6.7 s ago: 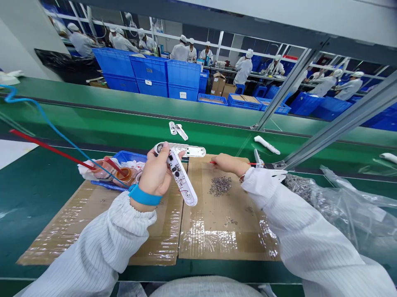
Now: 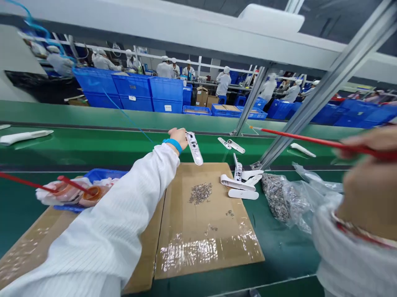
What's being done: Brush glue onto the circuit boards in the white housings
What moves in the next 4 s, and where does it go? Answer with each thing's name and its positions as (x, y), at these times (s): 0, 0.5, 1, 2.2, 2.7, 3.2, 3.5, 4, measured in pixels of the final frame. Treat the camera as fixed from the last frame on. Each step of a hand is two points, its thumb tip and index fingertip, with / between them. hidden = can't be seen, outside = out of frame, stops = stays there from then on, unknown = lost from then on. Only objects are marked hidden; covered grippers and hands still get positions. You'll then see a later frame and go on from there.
red glue brush: hidden hidden (273, 151) (82, 169) (90, 181) (91, 264) (112, 266) (132, 260)
white two-part housing with circuit board: (231, 145) (233, 137) (235, 131) hidden hidden outside outside (53, 268)
left hand: (186, 127)/(180, 124) (183, 133)/(180, 133) (199, 124)/(196, 127) unknown

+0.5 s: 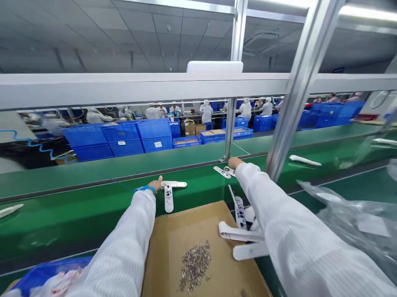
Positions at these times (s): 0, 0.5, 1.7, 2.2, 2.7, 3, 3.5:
red glue brush: hidden (272, 177) hidden outside hidden hidden hidden
white two-part housing with circuit board: (170, 192) (180, 202) stops
white two-part housing with circuit board: (222, 171) (224, 162) hidden hidden hidden hidden outside
left hand: (168, 177)/(164, 177) (182, 165)/(180, 168) unknown

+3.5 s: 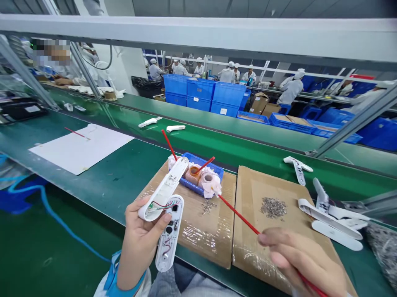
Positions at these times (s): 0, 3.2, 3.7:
red glue brush: (264, 238) (289, 213) (344, 221)
white two-part housing with circuit board: (166, 209) (240, 195) (244, 204)
left hand: (166, 213)/(147, 200) (259, 183)/(249, 176) (266, 191)/(257, 185)
right hand: (268, 246)/(263, 246) (289, 214)/(291, 220) (320, 213)/(315, 215)

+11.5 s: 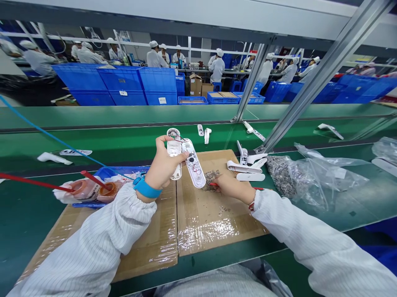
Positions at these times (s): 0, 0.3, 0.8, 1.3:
red glue brush: (218, 183) (218, 184) (216, 187) (232, 181)
white two-part housing with circuit board: (185, 158) (187, 159) (187, 159) (200, 158)
left hand: (190, 152)/(172, 140) (192, 153)/(175, 141) (192, 153)/(175, 142) (206, 154)/(190, 145)

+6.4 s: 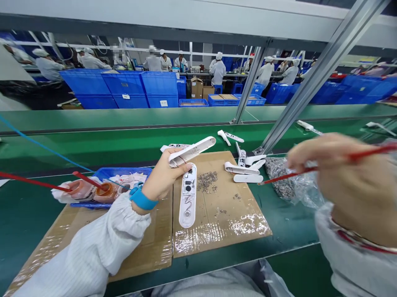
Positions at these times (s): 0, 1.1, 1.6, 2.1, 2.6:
red glue brush: hidden (233, 177) (265, 199) (256, 205) (257, 206)
white two-part housing with circuit board: (189, 173) (179, 203) (171, 205) stops
left hand: (194, 163)/(183, 153) (173, 177)/(181, 176) (180, 180)/(178, 192) (183, 182)/(178, 194) (182, 182)/(181, 192)

